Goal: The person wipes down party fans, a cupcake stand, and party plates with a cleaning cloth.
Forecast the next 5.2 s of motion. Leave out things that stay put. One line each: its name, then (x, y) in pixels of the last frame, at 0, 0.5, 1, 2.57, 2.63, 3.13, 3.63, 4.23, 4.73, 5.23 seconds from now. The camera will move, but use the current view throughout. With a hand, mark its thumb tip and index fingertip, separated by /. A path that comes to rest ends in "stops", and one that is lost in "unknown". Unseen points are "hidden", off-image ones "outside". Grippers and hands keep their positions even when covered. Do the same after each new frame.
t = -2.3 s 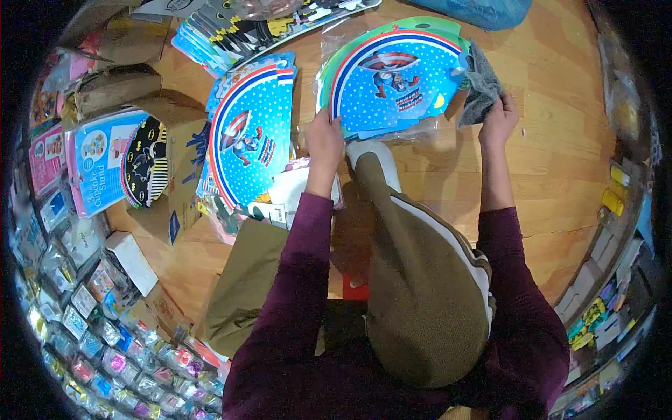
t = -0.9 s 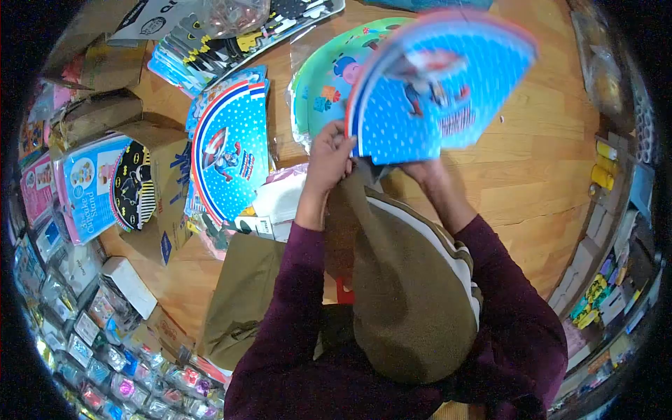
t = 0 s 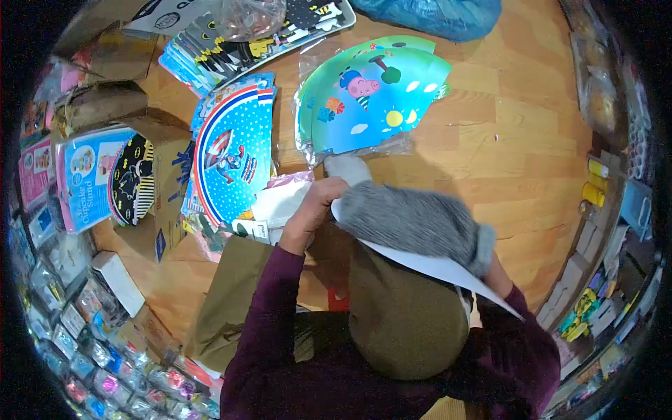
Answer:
gray cleaning cloth: (415, 223) (499, 194) (471, 179) (428, 51) (439, 55) (466, 106) (399, 84) (369, 85) (397, 67) (402, 60)
blue Captain America paper fan: (430, 269) (280, 108) (233, 159) stops
green-blue George Pig paper fan: (370, 97) (370, 97) (370, 97) (363, 101) (357, 100) (403, 82) (360, 95) (356, 125) (364, 121) (218, 129)
left hand: (343, 201)/(350, 195) (264, 194)/(265, 195) (207, 209)/(190, 206) (318, 142)/(317, 132) (313, 144)/(312, 132) (340, 129)/(339, 123) (280, 115)/(334, 90) (316, 141)/(328, 135) (340, 131)/(347, 100) (173, 158)/(165, 144)
right hand: (440, 245)/(428, 215) (510, 199)/(504, 182) (490, 175)/(479, 165) (439, 74)/(435, 59) (452, 73)/(449, 64) (463, 96)/(447, 85) (407, 134)/(392, 99) (384, 111)/(368, 81) (408, 86)/(395, 60) (409, 81)/(402, 57)

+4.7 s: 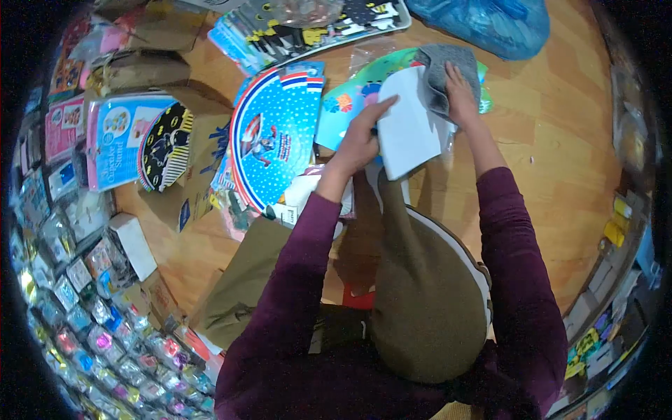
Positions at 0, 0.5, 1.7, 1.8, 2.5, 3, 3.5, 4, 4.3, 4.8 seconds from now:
gray cleaning cloth: (446, 76) (452, 69) (501, 120) (502, 127) (510, 128) (545, 118) (415, 102) (437, 67) (406, 139) (530, 116)
green-blue George Pig paper fan: (412, 124) (273, 106) (267, 139) stops
green-blue George Pig paper fan: (346, 107) (346, 107) (388, 115) (390, 114) (395, 100) (426, 102) (428, 94) (411, 119) (424, 97) (446, 85)
left hand: (387, 130)/(398, 100) (222, 128)/(216, 111) (365, 149)/(378, 128) (365, 148)/(379, 125) (369, 141)/(383, 122) (386, 98)/(391, 94) (386, 120)/(385, 105) (386, 120)/(384, 107) (387, 121)/(387, 107) (410, 110)/(405, 89)
right hand: (455, 96)/(445, 69) (457, 91)/(452, 67) (518, 122)/(511, 114) (522, 126)/(514, 118) (532, 127)/(523, 119) (550, 125)/(543, 116) (408, 138)/(409, 114) (432, 96)/(435, 82) (409, 168)/(405, 150) (553, 121)/(537, 103)

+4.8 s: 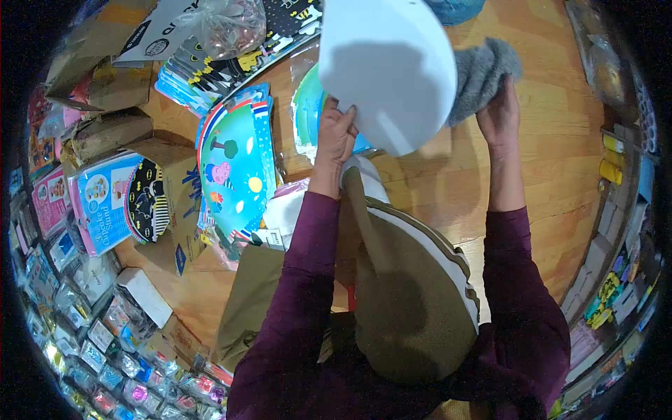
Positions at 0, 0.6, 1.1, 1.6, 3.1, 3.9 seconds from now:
gray cleaning cloth: (483, 77) (399, 98) (354, 105) (430, 51) (462, 59) (361, 90)
green-blue George Pig paper fan: (386, 71) (376, 86) (388, 86) (371, 93) (229, 172) (229, 172)
left hand: (354, 109)/(345, 89) (292, 101)/(329, 85) (332, 118)/(338, 120) (349, 123)/(348, 118) (263, 132)/(264, 124) (333, 150)/(324, 145)
right hand: (509, 75)/(487, 61) (418, 120)/(404, 103) (364, 139)/(353, 110) (422, 72)/(425, 55) (445, 78)/(449, 65) (360, 124)/(366, 101)

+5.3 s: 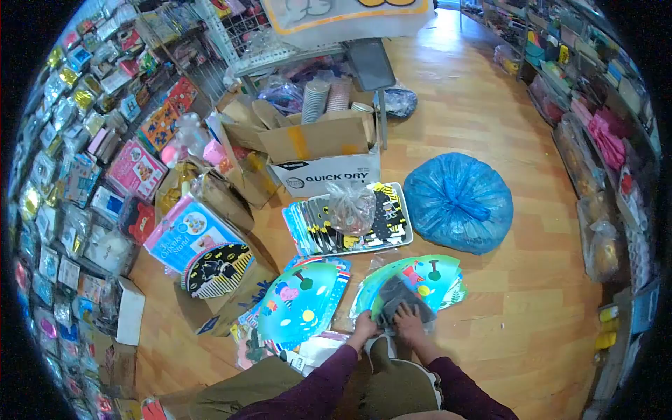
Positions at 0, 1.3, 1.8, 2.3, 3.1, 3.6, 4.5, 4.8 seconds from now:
gray cleaning cloth: (401, 299) (466, 282) (438, 285) (401, 287) (370, 307) (381, 305) (394, 299) (418, 281)
Peppa Pig paper fan with balloons: (417, 283) (407, 287) (424, 285) (397, 289) (407, 299) (416, 297) (407, 304) (394, 310)
left hand: (378, 323)/(374, 318) (363, 319)/(363, 310) (372, 315)/(372, 305) (349, 293)/(373, 287) (383, 323)/(376, 310) (373, 324)/(374, 318) (369, 330)/(374, 327) (370, 328)/(374, 325)
right hand: (394, 325)/(395, 315) (472, 272)/(466, 268) (470, 277)/(463, 265) (407, 319)/(400, 304) (381, 310)/(382, 299) (376, 321)/(378, 310) (393, 324)/(391, 313) (417, 298)/(415, 286)

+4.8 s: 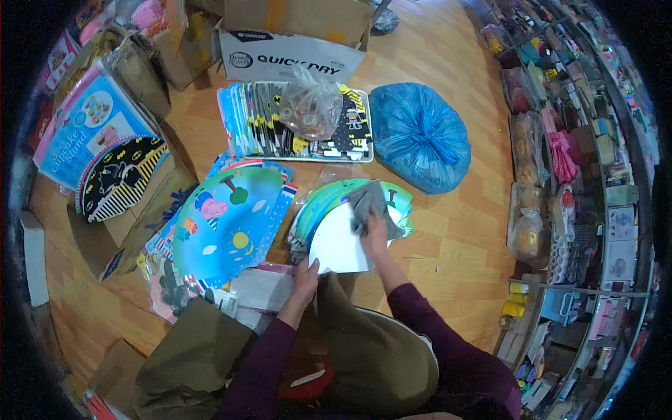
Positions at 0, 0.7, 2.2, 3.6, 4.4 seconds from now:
gray cleaning cloth: (372, 208) (370, 260) (367, 274) (401, 302) (465, 309)
Peppa Pig paper fan with balloons: (346, 239) (347, 223) (233, 222) (225, 225) (225, 225)
left hand: (317, 260)/(320, 255) (323, 238)/(332, 224) (192, 261)/(182, 252) outside outside
right hand: (368, 227)/(367, 214) (368, 273)/(368, 235) (381, 250)/(372, 252) (420, 284)/(409, 282) (508, 308)/(498, 292)

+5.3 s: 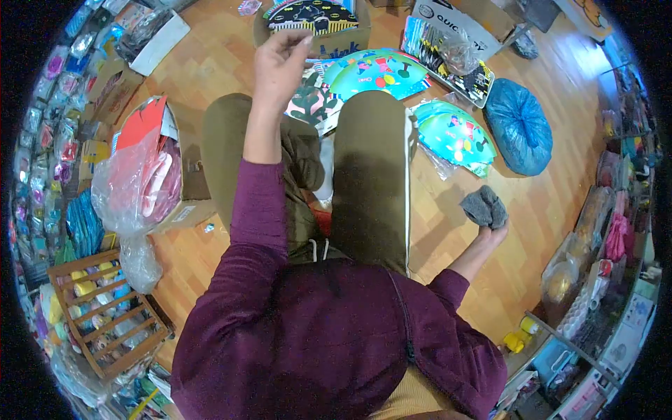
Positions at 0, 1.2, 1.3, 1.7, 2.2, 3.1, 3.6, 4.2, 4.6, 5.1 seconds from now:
gray cleaning cloth: (484, 208) (485, 189) (484, 184) (475, 164) (478, 165) (440, 126) (445, 130) (474, 141) (429, 127) (489, 145)
Peppa Pig paper fan with balloons: (457, 139) (457, 139) (457, 139) (457, 139) (457, 139) (457, 139) (457, 139) (459, 124) (464, 123) (456, 121)
left hand: (308, 40)/(309, 35) (278, 52)/(286, 51) (283, 56)/(290, 56) (313, 59)/(318, 61) (393, 97)/(395, 102) (419, 136)/(414, 131) (417, 135)/(412, 132) (430, 136)/(424, 132) stops
right hand: (507, 215)/(501, 202) (512, 190)/(503, 179) (513, 184)/(504, 173) (501, 161)/(495, 155) (500, 163)/(495, 159) (435, 139)/(446, 128) (441, 141)/(449, 131) (461, 147)/(470, 140) (423, 144)/(427, 130) (478, 152)/(487, 145)

